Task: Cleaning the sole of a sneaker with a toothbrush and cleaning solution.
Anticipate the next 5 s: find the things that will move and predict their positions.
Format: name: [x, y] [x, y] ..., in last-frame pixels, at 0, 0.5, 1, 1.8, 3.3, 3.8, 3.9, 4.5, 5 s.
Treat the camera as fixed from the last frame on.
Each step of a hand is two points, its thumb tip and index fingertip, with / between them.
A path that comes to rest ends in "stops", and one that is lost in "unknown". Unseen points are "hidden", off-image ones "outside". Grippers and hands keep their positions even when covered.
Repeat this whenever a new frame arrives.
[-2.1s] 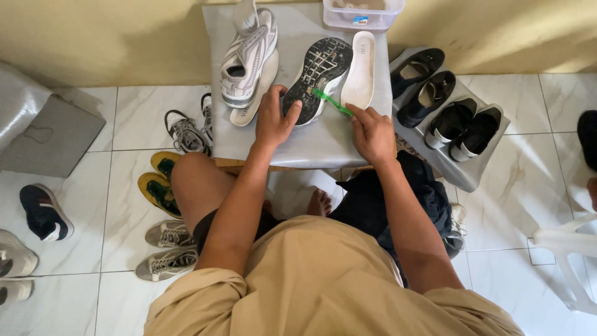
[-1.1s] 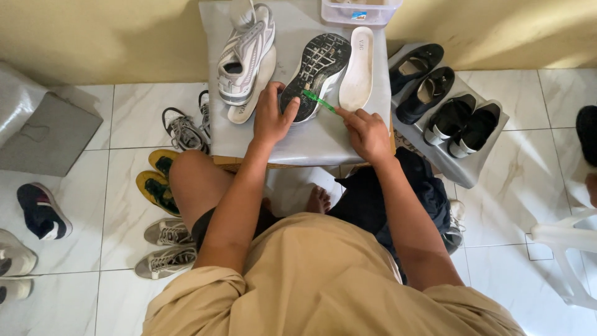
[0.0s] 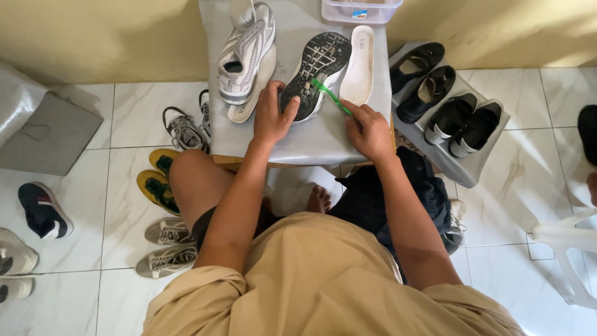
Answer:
green toothbrush: [334, 98] [336, 101] [339, 95] [334, 100] [428, 159] [459, 69] [424, 55] [353, 76] [370, 84]
black cloth: [409, 193] [409, 193] [409, 193] [409, 193] [397, 191] [389, 154] [372, 139] [349, 131] [352, 135]
left hand: [299, 100]/[285, 89] [299, 100]/[285, 89] [299, 101]/[285, 88] [299, 100]/[286, 88] [301, 100]/[287, 88] [300, 100]/[285, 88] [299, 99]/[286, 88] [311, 113]/[304, 102] [327, 126]/[337, 109]
right hand: [349, 121]/[341, 104] [345, 121]/[343, 105] [354, 113]/[347, 101] [349, 117]/[343, 105] [420, 173]/[425, 180] [442, 111]/[434, 102] [413, 96]/[405, 88] [362, 102]/[358, 97] [371, 104]/[361, 96]

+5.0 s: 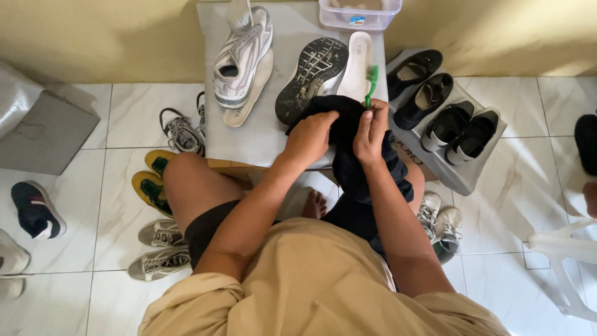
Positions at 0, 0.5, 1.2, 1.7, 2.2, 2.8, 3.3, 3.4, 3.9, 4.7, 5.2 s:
green toothbrush: [370, 91] [320, 99] [308, 103] [312, 99] [344, 95] [404, 124] [424, 122] [407, 101] [324, 83] [332, 78] [322, 95]
black cloth: [352, 142] [355, 153] [357, 155] [360, 160] [361, 149] [411, 199] [398, 194] [395, 195] [382, 212] stops
left hand: [327, 131]/[337, 114] [337, 122]/[333, 113] [328, 118]/[322, 110] [330, 118]/[326, 115] [334, 120]/[334, 106] [407, 197]/[399, 161] [383, 201]/[383, 176] [379, 195]/[380, 174] [302, 116]/[277, 84] [304, 124]/[281, 85] [304, 123]/[283, 87]
right hand: [371, 111]/[362, 103] [348, 114]/[337, 101] [331, 121]/[343, 104] [334, 123]/[334, 117] [364, 126]/[362, 118] [407, 157]/[413, 144] [432, 140]/[420, 142] [411, 117]/[407, 123] [339, 98]/[336, 87] [345, 91]/[343, 84] [336, 104]/[332, 96]

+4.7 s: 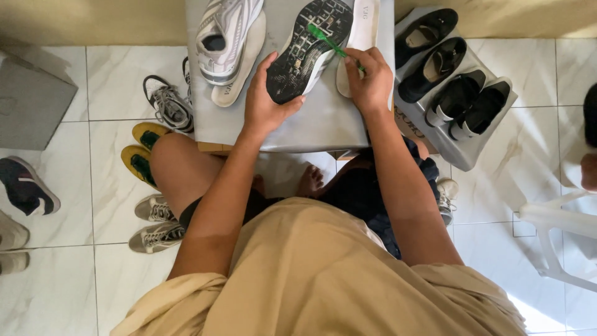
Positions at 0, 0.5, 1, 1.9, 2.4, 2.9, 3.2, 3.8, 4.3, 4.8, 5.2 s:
green toothbrush: [334, 46] [322, 67] [338, 50] [326, 71] [343, 51] [319, 77] [322, 74] [336, 56] [325, 69] [338, 56] [334, 59]
right hand: [348, 61]/[346, 53] [337, 77]/[334, 68] [352, 62]/[347, 55] [333, 79]/[334, 72] [352, 64]/[352, 58] [329, 85]/[329, 78] [334, 87]/[333, 78] [345, 72]/[347, 63] [337, 81]/[337, 74] [348, 70]/[349, 62] [345, 73]/[346, 65]

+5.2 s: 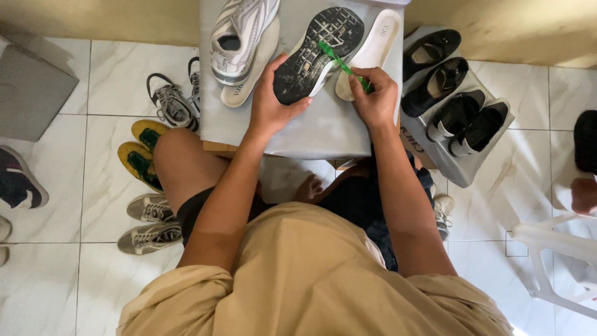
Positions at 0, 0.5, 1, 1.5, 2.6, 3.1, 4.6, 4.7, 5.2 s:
green toothbrush: [343, 66] [335, 76] [344, 67] [335, 78] [345, 68] [334, 76] [334, 79] [346, 68] [341, 71]
right hand: [353, 81]/[355, 73] [345, 89]/[346, 81] [352, 81]/[354, 74] [344, 90]/[344, 83] [352, 81]/[353, 75] [345, 89]/[346, 82] [346, 92]/[344, 83] [354, 82]/[356, 74] [350, 84]/[351, 79]

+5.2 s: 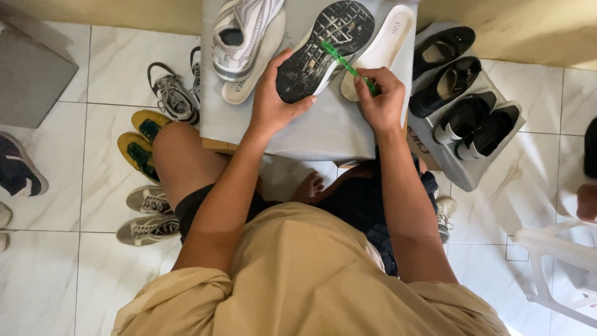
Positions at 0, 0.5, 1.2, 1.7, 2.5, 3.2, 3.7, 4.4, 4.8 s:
green toothbrush: [349, 67] [356, 62] [341, 76] [352, 63] [349, 66] [349, 68] [353, 63] [342, 75] [351, 65]

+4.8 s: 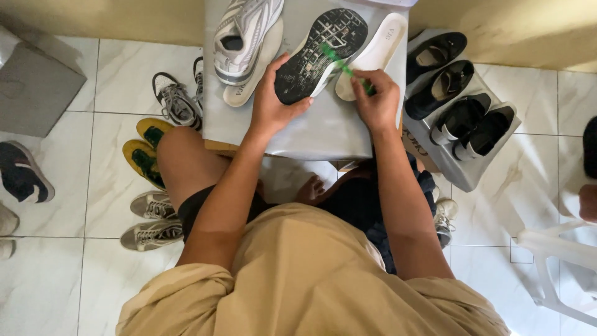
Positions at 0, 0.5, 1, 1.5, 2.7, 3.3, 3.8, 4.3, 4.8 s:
green toothbrush: [346, 69] [350, 65] [330, 82] [349, 63] hidden outside [380, 35] [370, 58] [375, 61]
left hand: [310, 103]/[289, 59] [310, 101]/[288, 58] [310, 102]/[288, 58] [309, 103]/[287, 58] [314, 98]/[289, 54] [310, 102]/[282, 52] [306, 100]/[281, 56] [304, 95]/[277, 56] [303, 96]/[276, 57]
right hand: [355, 83]/[356, 75] [357, 78]/[358, 71] [341, 94]/[340, 85] [357, 77]/[357, 69] outside outside [390, 57]/[388, 38] [376, 69]/[377, 63] [382, 73]/[387, 66]

